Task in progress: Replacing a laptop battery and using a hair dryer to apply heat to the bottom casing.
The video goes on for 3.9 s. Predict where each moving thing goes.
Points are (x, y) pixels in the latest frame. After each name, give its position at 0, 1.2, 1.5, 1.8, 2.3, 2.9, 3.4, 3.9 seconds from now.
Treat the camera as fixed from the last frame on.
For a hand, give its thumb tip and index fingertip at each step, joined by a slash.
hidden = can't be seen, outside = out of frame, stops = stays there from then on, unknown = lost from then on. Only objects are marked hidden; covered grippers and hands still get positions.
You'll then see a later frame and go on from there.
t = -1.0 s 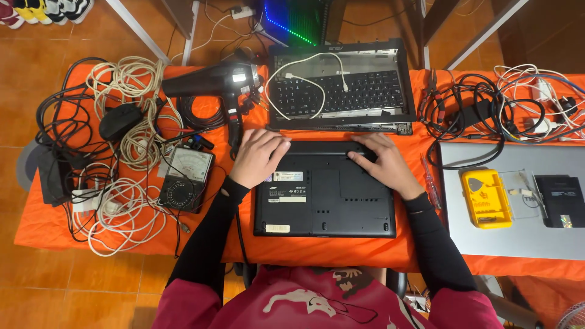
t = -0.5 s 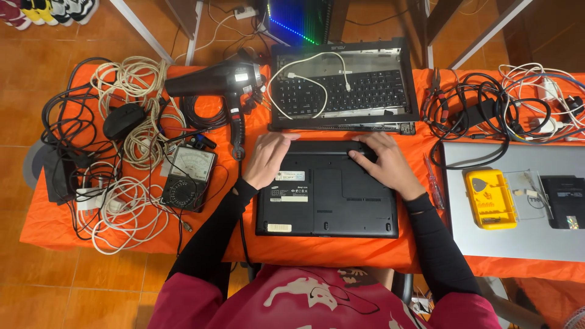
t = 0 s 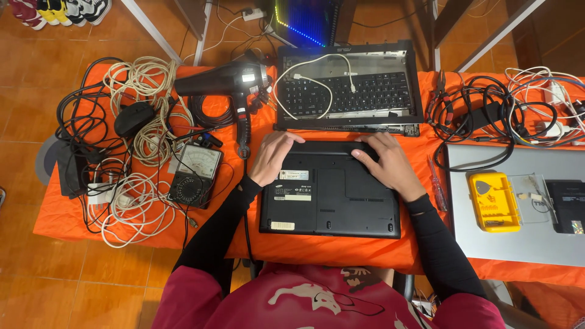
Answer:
left hand: (288, 138)/(300, 143) (289, 138)/(301, 143) (279, 149)/(280, 157) (279, 149)/(277, 155) (274, 141)/(272, 145) (287, 135)/(294, 135) (274, 130)/(289, 127) (266, 127)/(283, 126)
right hand: (353, 155)/(360, 140) (356, 156)/(359, 141) (357, 155)/(359, 140) (356, 154)/(359, 140) (356, 154)/(359, 140) (356, 154)/(358, 141) (360, 148)/(359, 141) (363, 147)/(361, 139)

